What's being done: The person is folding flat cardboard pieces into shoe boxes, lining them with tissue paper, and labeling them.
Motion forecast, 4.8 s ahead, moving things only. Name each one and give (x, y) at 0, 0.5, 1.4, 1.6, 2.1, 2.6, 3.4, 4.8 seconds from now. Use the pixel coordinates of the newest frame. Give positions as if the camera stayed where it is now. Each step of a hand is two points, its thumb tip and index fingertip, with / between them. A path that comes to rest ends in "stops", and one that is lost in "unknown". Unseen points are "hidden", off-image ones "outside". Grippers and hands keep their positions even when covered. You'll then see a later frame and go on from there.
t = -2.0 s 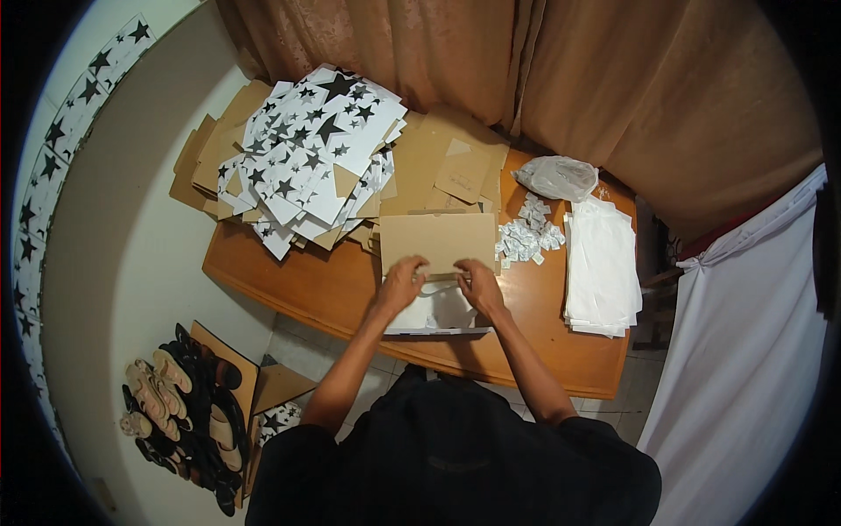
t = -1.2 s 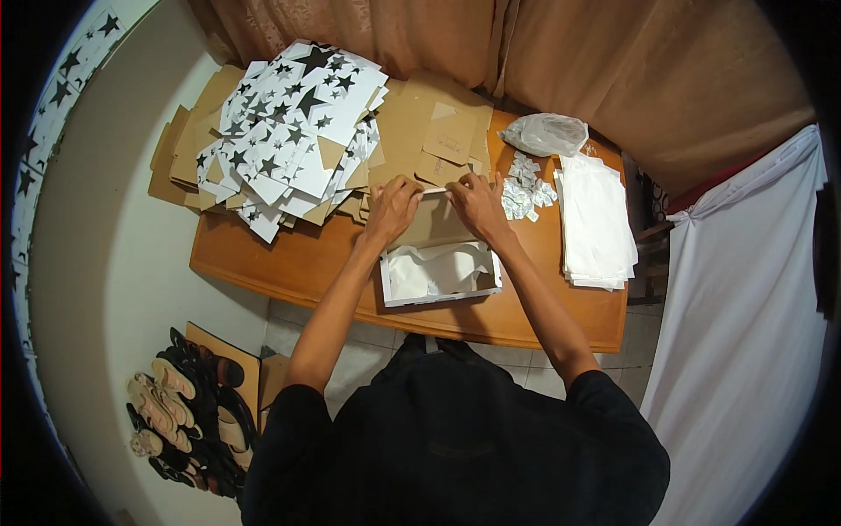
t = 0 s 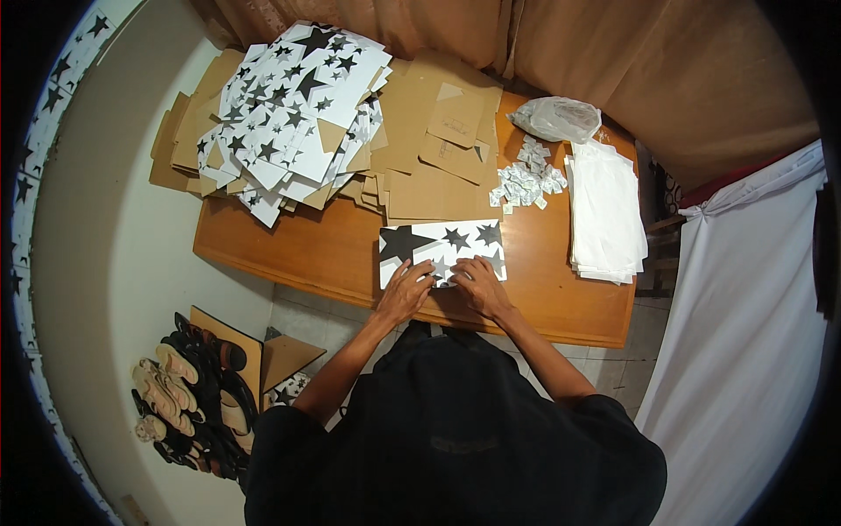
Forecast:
star-patterned shoe box lined with tissue: (442, 255) (441, 256) (441, 257) (440, 255) (439, 254) (436, 253) (371, 333) hidden
left hand: (426, 291)/(432, 283) (426, 296)/(434, 285) (433, 295)/(435, 288) (432, 293)/(435, 286) (456, 289)/(451, 265) (489, 303)/(460, 285) (412, 373)/(370, 376) unknown
right hand: (461, 288)/(453, 281) (458, 298)/(452, 283) (455, 298)/(448, 288) (454, 297)/(447, 286) (474, 269)/(465, 254) (483, 239)/(489, 201) (429, 320)/(400, 293) unknown

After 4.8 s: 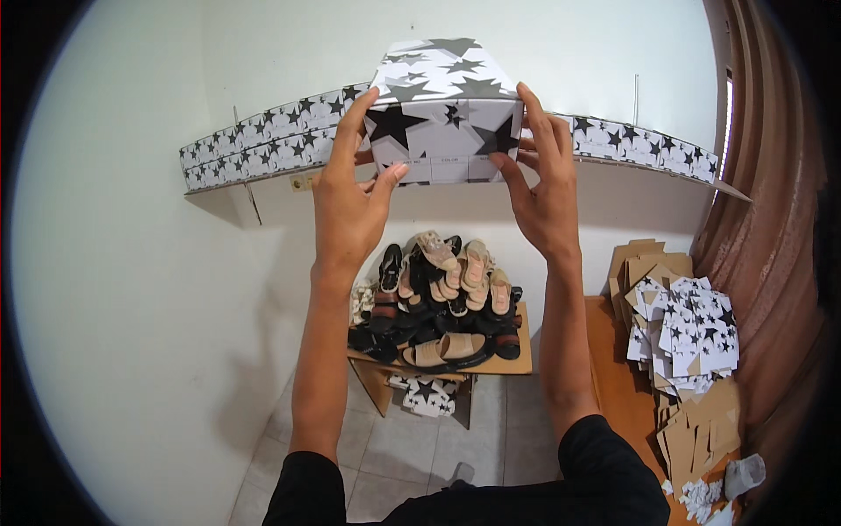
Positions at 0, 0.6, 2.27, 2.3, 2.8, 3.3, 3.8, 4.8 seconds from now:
star-patterned shoe box lined with tissue: (444, 116) (439, 85) (443, 93) (443, 93) (443, 93) (443, 93) (443, 93) hidden
left hand: (400, 170)/(374, 94) (409, 115)/(392, 68) (399, 183)/(400, 173) (399, 199)/(402, 190) (461, 300)/(468, 295) (543, 363)/(552, 361) (616, 399)/(620, 394) (674, 348)/(673, 344)
right hand: (497, 160)/(520, 90) (470, 107)/(482, 64) (469, 159)/(474, 136) (472, 169)/(478, 146) (518, 317)/(535, 309) (589, 421)/(609, 420) (641, 447)/(656, 444) (690, 376)/(698, 378)

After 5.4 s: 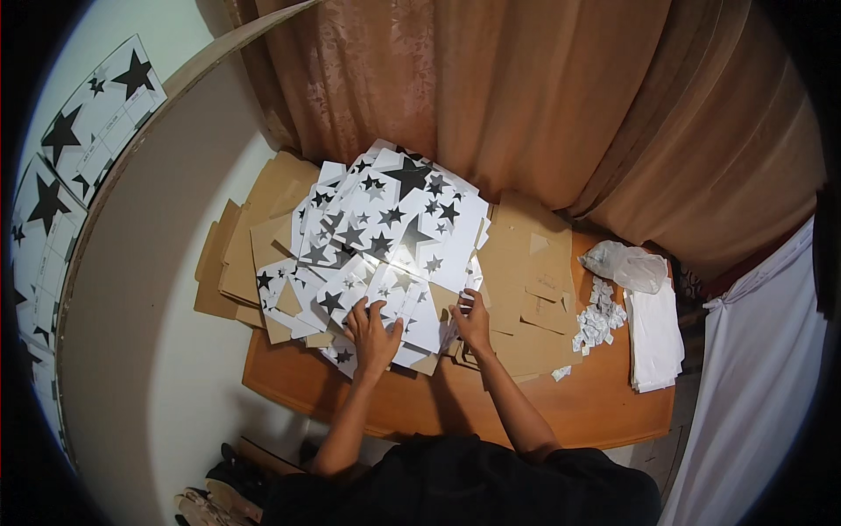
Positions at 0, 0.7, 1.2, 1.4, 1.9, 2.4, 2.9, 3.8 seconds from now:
star-patterned foldable cardboard shoe box: (405, 256) (421, 226) (483, 286) (549, 320) (635, 420) (649, 420) (627, 404) (619, 399)
left hand: (398, 325)/(382, 305) (438, 270)/(405, 235) (440, 303)/(442, 289) (479, 343)/(485, 321) (577, 426)/(592, 399) (606, 426)/(615, 401) (591, 420)/(600, 387) (607, 430)/(610, 400)
right hand: (449, 307)/(464, 291) (456, 299)/(460, 277) (536, 339)/(543, 321) (606, 360)/(615, 347) (666, 439)/(674, 427) (673, 433)/(680, 422) (642, 412)/(647, 403) (620, 407)/(623, 388)

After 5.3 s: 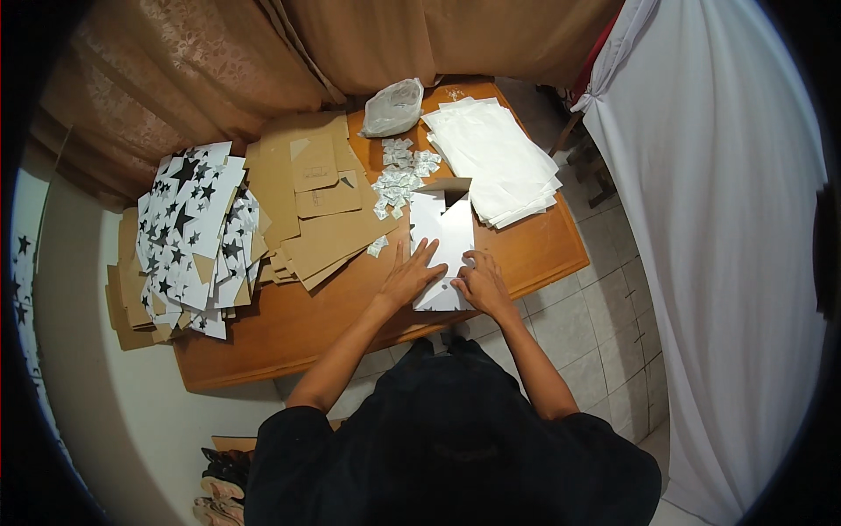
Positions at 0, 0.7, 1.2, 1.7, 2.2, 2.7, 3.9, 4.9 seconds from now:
right hand: (454, 286)/(462, 280) (456, 284)/(466, 280) (453, 286)/(462, 277) (453, 287)/(464, 269) (452, 287)/(479, 255) (449, 288)/(480, 256) (465, 216)/(447, 205) (473, 229)/(454, 223)

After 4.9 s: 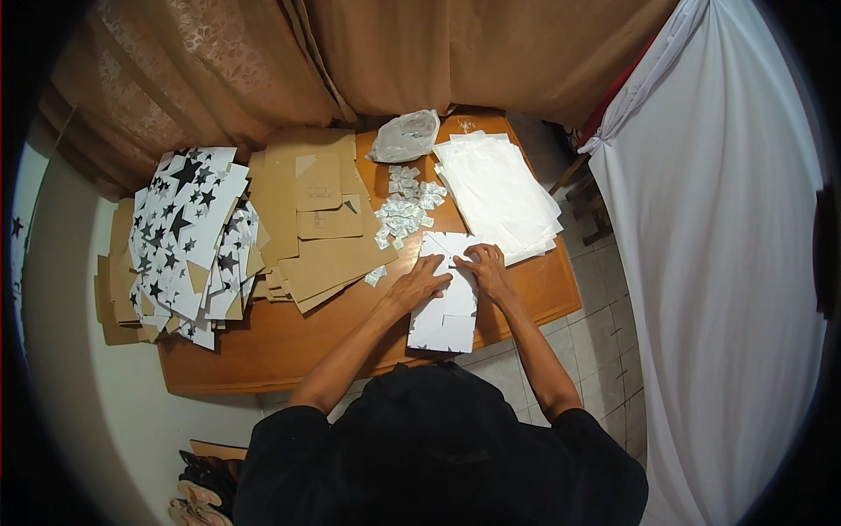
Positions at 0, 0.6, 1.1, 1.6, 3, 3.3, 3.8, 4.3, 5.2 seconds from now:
left hand: (440, 296)/(450, 281) (443, 294)/(451, 278) (445, 299)/(449, 287) (444, 305)/(447, 285) (438, 286)/(431, 269) (439, 286)/(432, 269) (435, 285)/(427, 269) (434, 272)/(428, 252) (439, 284)/(456, 227)
right hand: (474, 268)/(455, 260) (463, 282)/(481, 254) (451, 325)/(464, 318) (447, 323)/(472, 301) (457, 264)/(441, 253) (465, 263)/(445, 255) (454, 272)/(462, 245) (465, 312)/(484, 307) (448, 322)/(475, 341)

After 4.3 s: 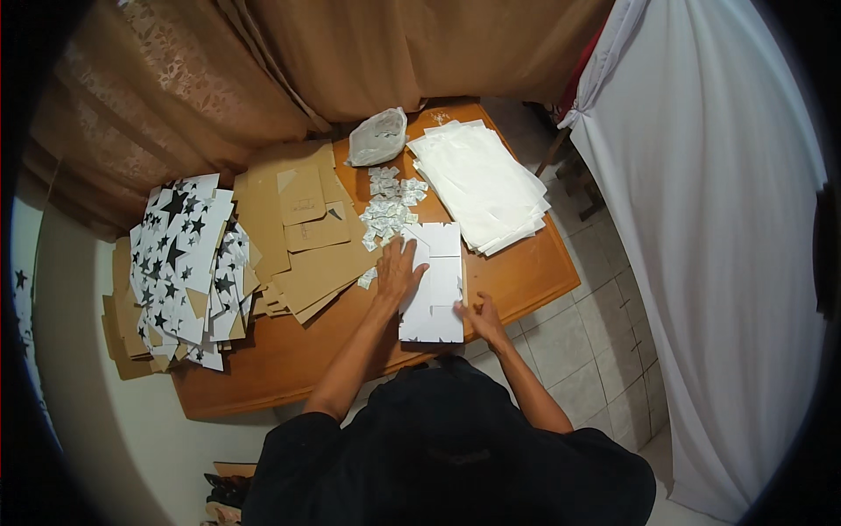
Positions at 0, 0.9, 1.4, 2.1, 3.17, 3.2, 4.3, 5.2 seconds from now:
star-patterned foldable cardboard shoe box: (431, 283) (435, 289) (434, 257) (412, 236) (420, 281) (418, 282) (375, 307) (362, 295)
left hand: (423, 266)/(414, 247) (429, 278)/(439, 219) (414, 261)/(386, 200) (366, 262)/(335, 236) (390, 333)/(370, 320) (391, 332)/(370, 319) (354, 358)/(343, 356) (359, 321)/(342, 305)
right hand: (459, 303)/(479, 295) (444, 314)/(475, 330) (444, 300)/(491, 269) (445, 284)/(500, 218) (466, 311)/(477, 282) (465, 312)/(476, 279) (430, 315)/(430, 290) (430, 290)/(441, 257)

